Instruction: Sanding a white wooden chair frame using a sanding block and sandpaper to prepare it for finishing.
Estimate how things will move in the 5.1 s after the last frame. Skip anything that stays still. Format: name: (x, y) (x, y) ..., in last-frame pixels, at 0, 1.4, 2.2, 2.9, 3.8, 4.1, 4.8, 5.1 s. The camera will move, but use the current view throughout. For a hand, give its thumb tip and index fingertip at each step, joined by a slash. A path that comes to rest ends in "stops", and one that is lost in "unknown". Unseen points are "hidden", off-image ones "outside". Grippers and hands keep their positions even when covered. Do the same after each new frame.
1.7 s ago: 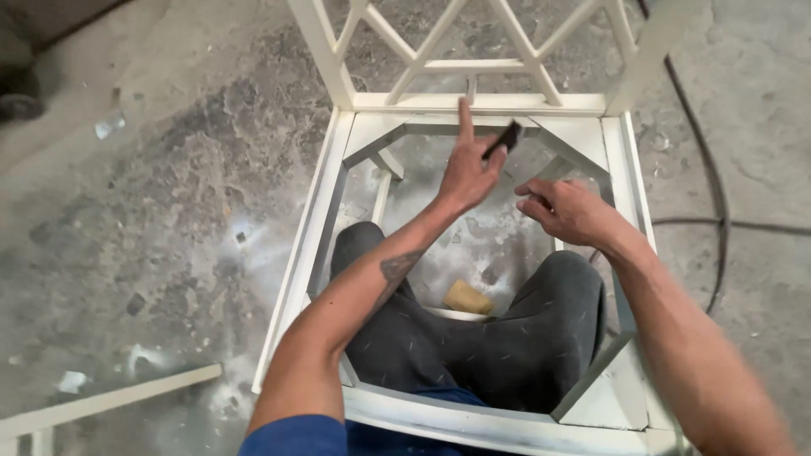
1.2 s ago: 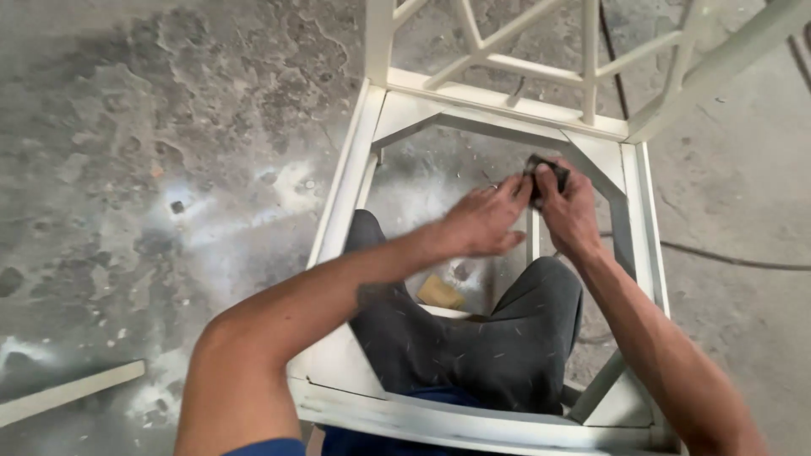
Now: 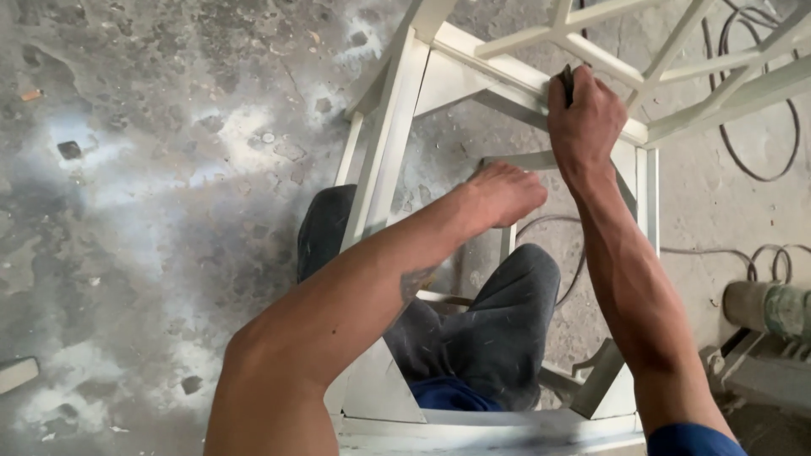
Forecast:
black sanding block: (566, 82) (572, 84) (595, 101) (572, 85) (570, 84) (576, 87) (561, 147) (579, 164)
small gray sandpaper piece: hidden hidden hidden (554, 81) (553, 74) (553, 72) (534, 63) (566, 63)
left hand: (511, 193)/(511, 208) (505, 188)/(504, 203) (508, 173)/(506, 181) (537, 108)/(558, 69) (561, 94)/(558, 62) (538, 98)/(558, 59) (544, 69)/(533, 64) (580, 63)/(559, 79)
right hand: (561, 77)/(572, 100) (564, 79)/(574, 99) (574, 100)/(585, 110) (572, 90)/(562, 98) (577, 97)/(566, 89) (575, 93)/(558, 100) (557, 158)/(555, 147) (576, 178)/(575, 163)

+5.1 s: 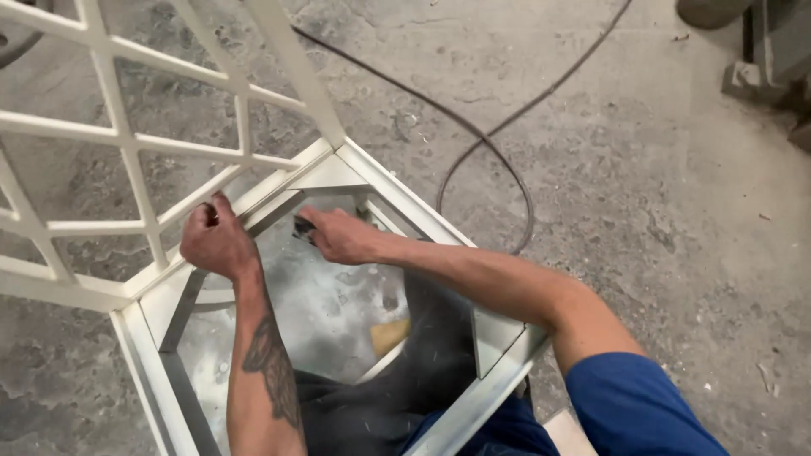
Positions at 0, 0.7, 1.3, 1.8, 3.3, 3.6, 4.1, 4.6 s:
black sanding block: (303, 227) (297, 228) (299, 238) (304, 232) (245, 211) (245, 209) (253, 205) (247, 201)
left hand: (218, 198)/(223, 216) (206, 215)/(202, 205) (239, 239)/(227, 228) (234, 255)/(217, 235) (230, 256)/(226, 236) (230, 253)/(223, 234) (226, 255)/(224, 233) (227, 268)/(224, 232)
right hand: (310, 237)/(303, 227) (323, 245)/(296, 223) (307, 261)/(301, 233) (287, 238)/(305, 228) (229, 219)/(245, 217) (232, 217)/(245, 218) (236, 217)/(251, 212) (237, 211)/(247, 213)

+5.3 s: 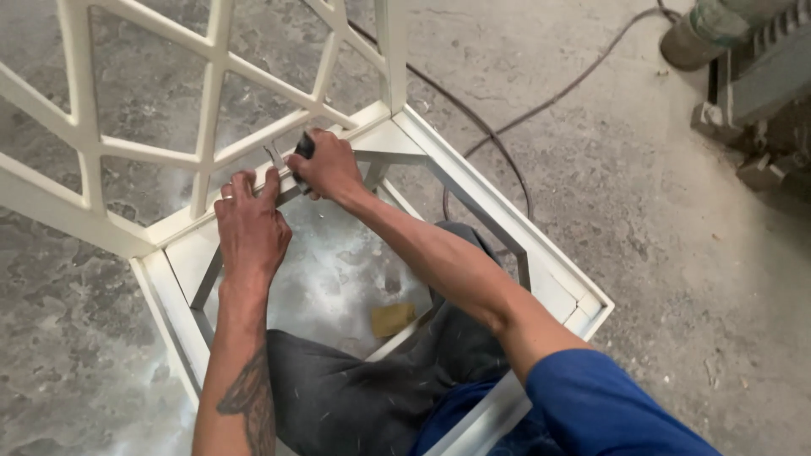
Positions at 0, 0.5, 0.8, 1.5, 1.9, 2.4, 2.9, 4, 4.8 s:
black sanding block: (304, 148) (318, 159) (309, 186) (287, 157) (329, 138) (334, 132) (335, 133) hidden (342, 107)
right hand: (291, 157)/(302, 160) (309, 176)/(311, 151) (312, 204)/(287, 156) (300, 172)/(281, 163) (325, 164)/(311, 137) (328, 159)/(319, 131) (338, 163)/(323, 137) (390, 139)/(363, 124) (329, 117)/(343, 111)

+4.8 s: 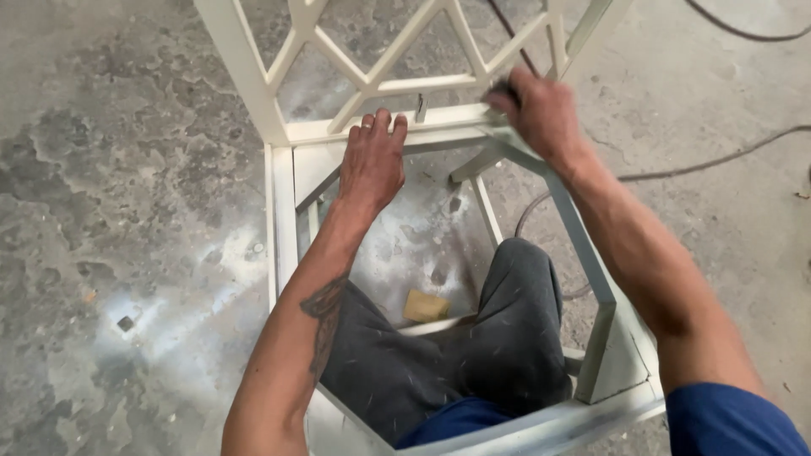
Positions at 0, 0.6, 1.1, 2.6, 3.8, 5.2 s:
black sanding block: (503, 92) (501, 104) (525, 79) (480, 152) (511, 56) (504, 59)
left hand: (389, 149)/(400, 119) (389, 149)/(399, 119) (391, 150)/(399, 119) (463, 142)/(466, 138) (449, 166)/(437, 173) (434, 171)/(437, 176)
right hand: (487, 97)/(502, 97) (489, 108)/(515, 104) (507, 76)/(529, 88) (476, 154)/(478, 157) (505, 66)/(505, 61) (499, 51)/(496, 57)

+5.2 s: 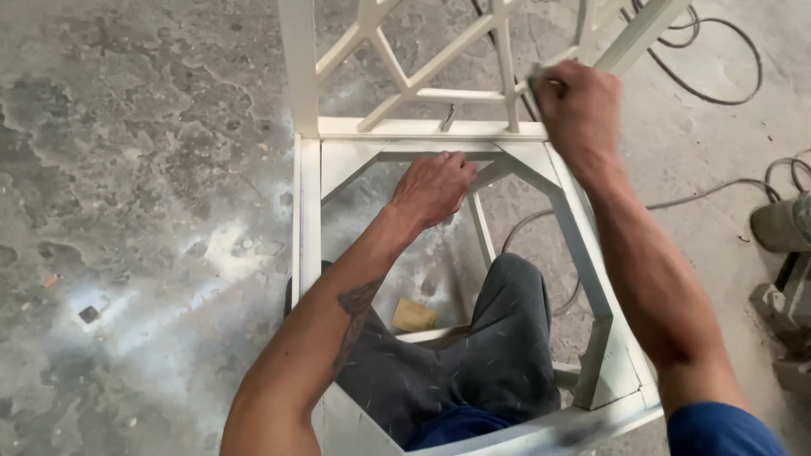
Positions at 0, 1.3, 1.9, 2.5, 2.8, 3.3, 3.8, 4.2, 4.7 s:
black sanding block: (539, 84) (528, 91) (528, 91) (562, 66) (570, 57) (577, 54) (558, 91) (571, 86) (578, 60)
right hand: (535, 76)/(531, 80) (516, 92)/(523, 93) (510, 112)/(520, 84) (544, 88)/(556, 56) (557, 79)/(561, 51) (569, 70)/(564, 50) (545, 110)/(532, 101) (570, 72)/(570, 84) (573, 40)/(578, 64)

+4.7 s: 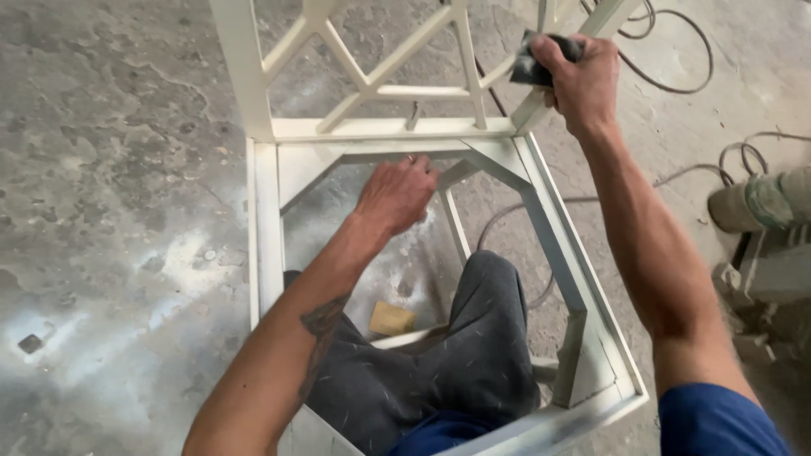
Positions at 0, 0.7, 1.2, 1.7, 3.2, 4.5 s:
black sanding block: (541, 60) (545, 55) (502, 134) (514, 224) (555, 155) (539, 154)
left hand: (415, 183)/(419, 190) (418, 189)/(427, 189) (426, 195)/(428, 189) (543, 101)/(539, 45) (521, 82)/(538, 40) (525, 127)/(559, 109)
right hand: (535, 40)/(541, 64) (536, 32)/(542, 61) (487, 111)/(511, 142) (514, 212)/(525, 238) (557, 156)/(546, 146) (524, 178)/(533, 152)

